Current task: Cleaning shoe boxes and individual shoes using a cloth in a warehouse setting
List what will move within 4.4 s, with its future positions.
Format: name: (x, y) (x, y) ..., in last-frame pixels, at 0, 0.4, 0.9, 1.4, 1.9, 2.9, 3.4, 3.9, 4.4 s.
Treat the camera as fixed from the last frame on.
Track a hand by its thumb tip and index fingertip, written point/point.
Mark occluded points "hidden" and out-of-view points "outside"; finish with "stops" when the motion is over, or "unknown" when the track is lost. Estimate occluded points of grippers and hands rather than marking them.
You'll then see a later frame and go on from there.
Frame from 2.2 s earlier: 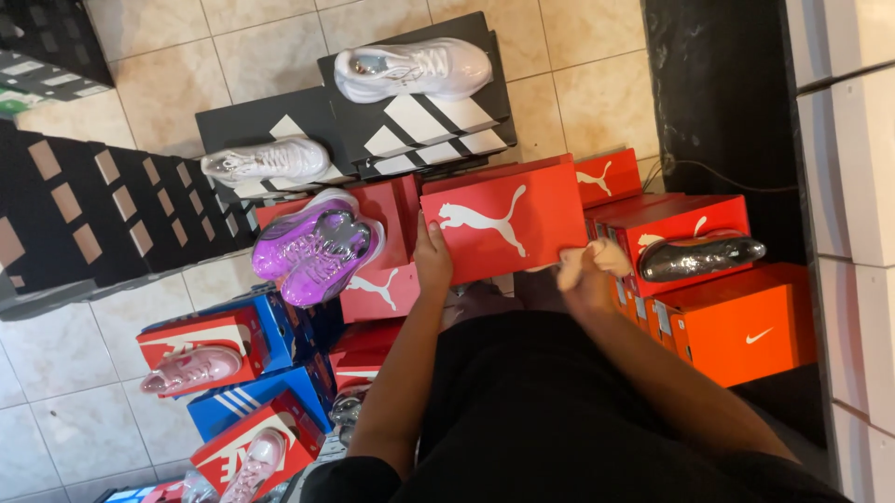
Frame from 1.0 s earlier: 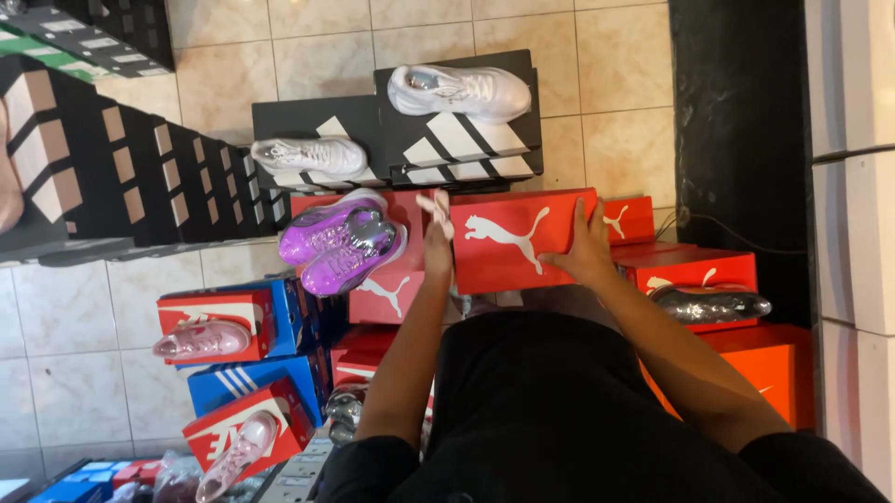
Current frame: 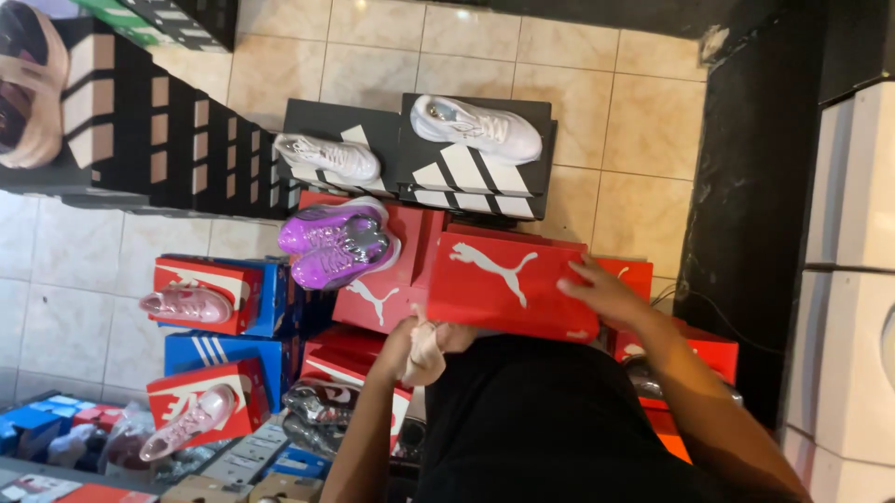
pale peach cloth: (422, 352) (471, 203) (471, 185) (482, 192) (475, 174) (438, 301) (540, 328) (608, 284) (566, 309)
red shoe box with white Puma logo: (512, 284) (507, 254) (504, 254) (516, 248) (510, 242) (526, 271) (629, 297) (644, 274) (601, 297)
left hand: (431, 327)/(433, 321) (496, 222)/(473, 206) (497, 200)/(488, 179) (498, 212)/(495, 193) (496, 199)/(492, 176) (460, 279)/(441, 258) (565, 295)/(561, 271) (620, 266)/(605, 264) (572, 297)/(560, 295)
right hand: (557, 281)/(570, 265) (616, 220)/(579, 216) (577, 260)/(574, 222) (591, 268)/(577, 223) (582, 263)/(568, 220) (567, 271)/(586, 265) (711, 285)/(713, 289) (707, 265)/(705, 268) (649, 287)/(650, 288)

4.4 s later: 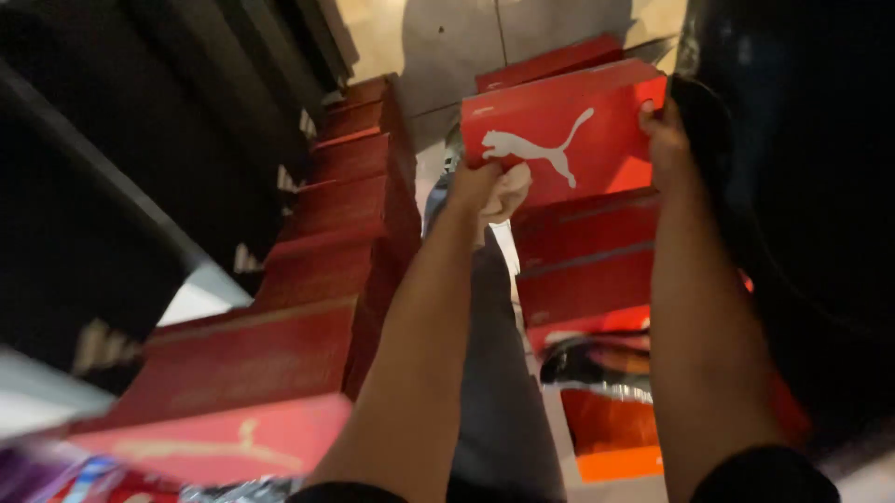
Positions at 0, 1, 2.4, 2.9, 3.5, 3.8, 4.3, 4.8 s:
pale peach cloth: (506, 193) (522, 188) (506, 495) (368, 400) (395, 343) (415, 362) (424, 399) (520, 425)
red shoe box with white Puma logo: (562, 137) (565, 125) (536, 207) stops
red shoe box with white Puma logo: hidden hidden hidden (175, 461) (257, 383) (259, 402) (216, 477) outside
left hand: (508, 171)/(491, 165) (517, 156)/(494, 147) outside (256, 413)/(250, 402) (300, 328)/(273, 317) (295, 358)/(275, 341) (240, 442)/(216, 418) outside
right hand: (648, 94)/(658, 84) (634, 95)/(642, 72) outside (354, 404)/(358, 377) (384, 328)/(389, 334) (402, 345)/(406, 350) (400, 392)/(417, 372) (507, 425)/(508, 396)

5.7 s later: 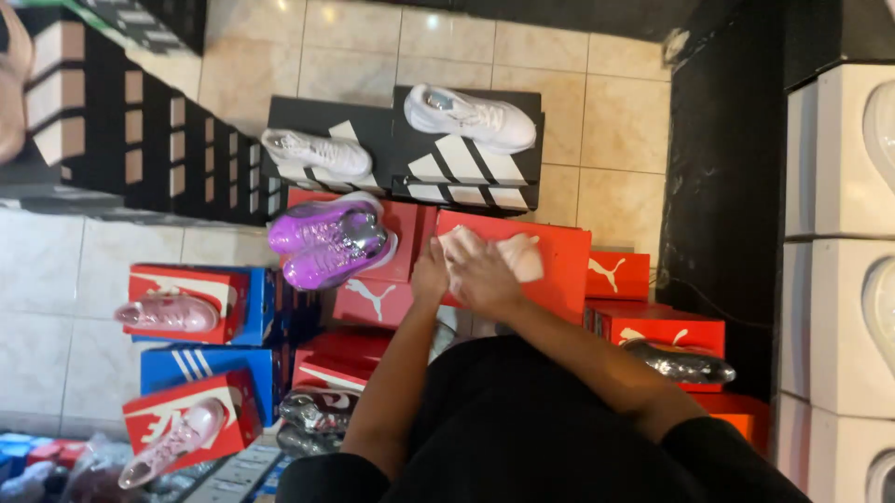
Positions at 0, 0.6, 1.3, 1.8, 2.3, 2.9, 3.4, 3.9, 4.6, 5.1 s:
pale peach cloth: (492, 254) (452, 208) (510, 273) (496, 238) (533, 249) (608, 237) (495, 301) (490, 315) (461, 239) (465, 254)
red shoe box with white Puma logo: (512, 268) (506, 264) (517, 252) (525, 256) (532, 253) (533, 255) (533, 250) (537, 250) (533, 253) (534, 244)
left hand: (435, 238)/(431, 238) (434, 245)/(424, 242) (436, 245)/(427, 240) (446, 261)/(436, 236) (463, 234)/(453, 224) (463, 229)/(454, 222) (462, 230)/(453, 220) (473, 259)/(457, 232) (457, 227)/(452, 226) (456, 236)/(453, 235)
right hand: (448, 277)/(447, 262) (443, 198)/(430, 198) (502, 308)/(477, 298) (458, 270)/(447, 244) (502, 260)/(506, 232) (600, 235)/(604, 233) (500, 281)/(489, 283) (489, 298)/(481, 303) (543, 269)/(580, 226) (541, 263)/(583, 227)

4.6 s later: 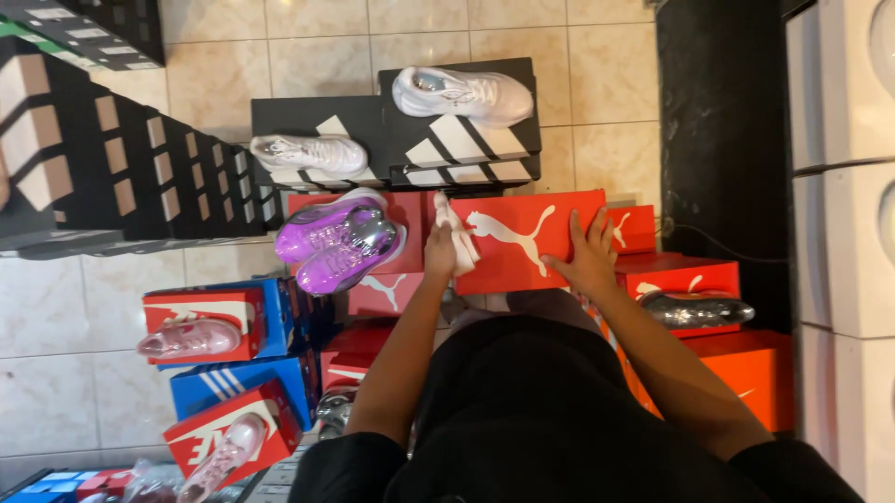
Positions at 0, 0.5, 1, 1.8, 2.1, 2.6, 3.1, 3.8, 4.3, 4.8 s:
pale peach cloth: (456, 235) (462, 251) (413, 281) (476, 158) (563, 152) (546, 160) (455, 179) (436, 303) (573, 295) (598, 242)
red shoe box with white Puma logo: (530, 242) (530, 233) (524, 233) (505, 215) (498, 214) (496, 217) (508, 227) (523, 249) (667, 237) (659, 206)
left hand: (450, 224)/(445, 223) (450, 234)/(447, 232) (425, 260)/(422, 263) (496, 179)/(488, 149) (568, 192)/(582, 157) (543, 176)/(551, 148) (462, 219)/(466, 193) (464, 258)/(443, 248) (605, 259)/(576, 245) (616, 215)/(595, 221)
right hand: (542, 258)/(574, 211) (539, 252)/(577, 211) (573, 219)/(574, 205) (569, 205)/(576, 168) (566, 204)/(573, 168) (567, 209)/(568, 168) (573, 217)/(581, 180) (565, 244)/(590, 223) (737, 212)/(728, 209) (708, 193)/(701, 196)

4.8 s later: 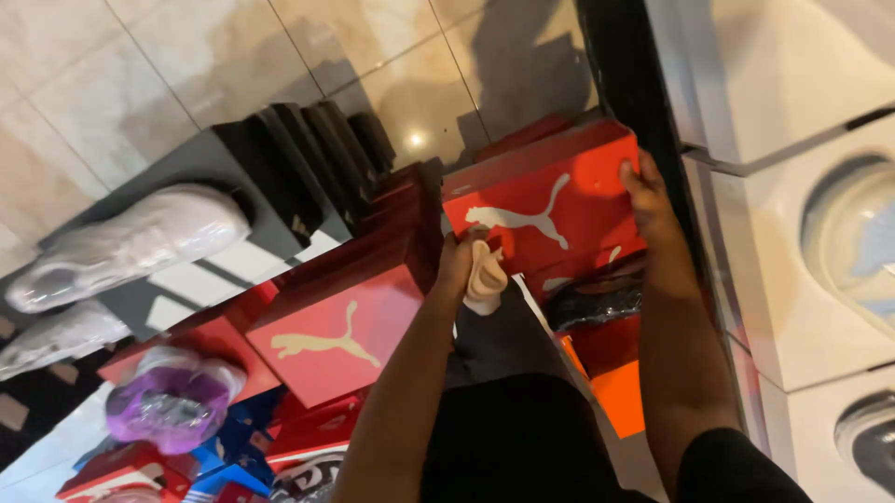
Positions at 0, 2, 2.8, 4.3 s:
pale peach cloth: (484, 275) (482, 229) (392, 271) (416, 289)
red shoe box with white Puma logo: (545, 203) (506, 185) (534, 168) (534, 168)
red shoe box with white Puma logo: (328, 328) (328, 328) (328, 328) (352, 297)
left hand: (493, 234)/(480, 231) (475, 221)/(472, 225) (321, 330)/(308, 325) (339, 286)/(329, 282)
right hand: (609, 162)/(609, 150) (542, 157)/(565, 135) (396, 303)/(375, 286) (409, 286)/(411, 279)

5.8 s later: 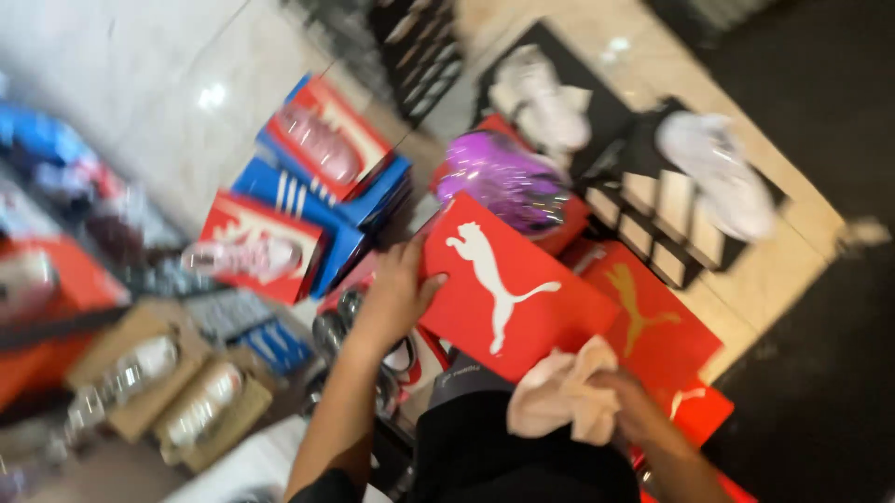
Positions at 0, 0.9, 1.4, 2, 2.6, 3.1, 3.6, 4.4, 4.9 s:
pale peach cloth: (565, 394) (699, 342) (673, 302) (622, 248) (671, 308) (694, 320) (709, 387) (635, 410) (545, 373)
red shoe box with white Puma logo: (506, 291) (650, 343) (652, 338) (654, 340) (657, 347) (675, 353) (665, 351) (664, 352) (688, 369)
left hand: (447, 276)/(424, 235) (587, 263)/(574, 249) (585, 260)/(572, 253) (593, 276)/(572, 251) (597, 272)/(580, 256) (604, 276)/(594, 257) (594, 279)/(585, 260) (604, 282)/(596, 259) (603, 297)/(599, 271)
right hand: (586, 386)/(565, 367) (614, 355)/(644, 323) (620, 308)/(662, 283) (609, 275)/(619, 261) (631, 296)/(660, 275) (640, 317)/(666, 295) (616, 401)/(677, 369) (625, 402)/(629, 402) (550, 391)/(549, 379)

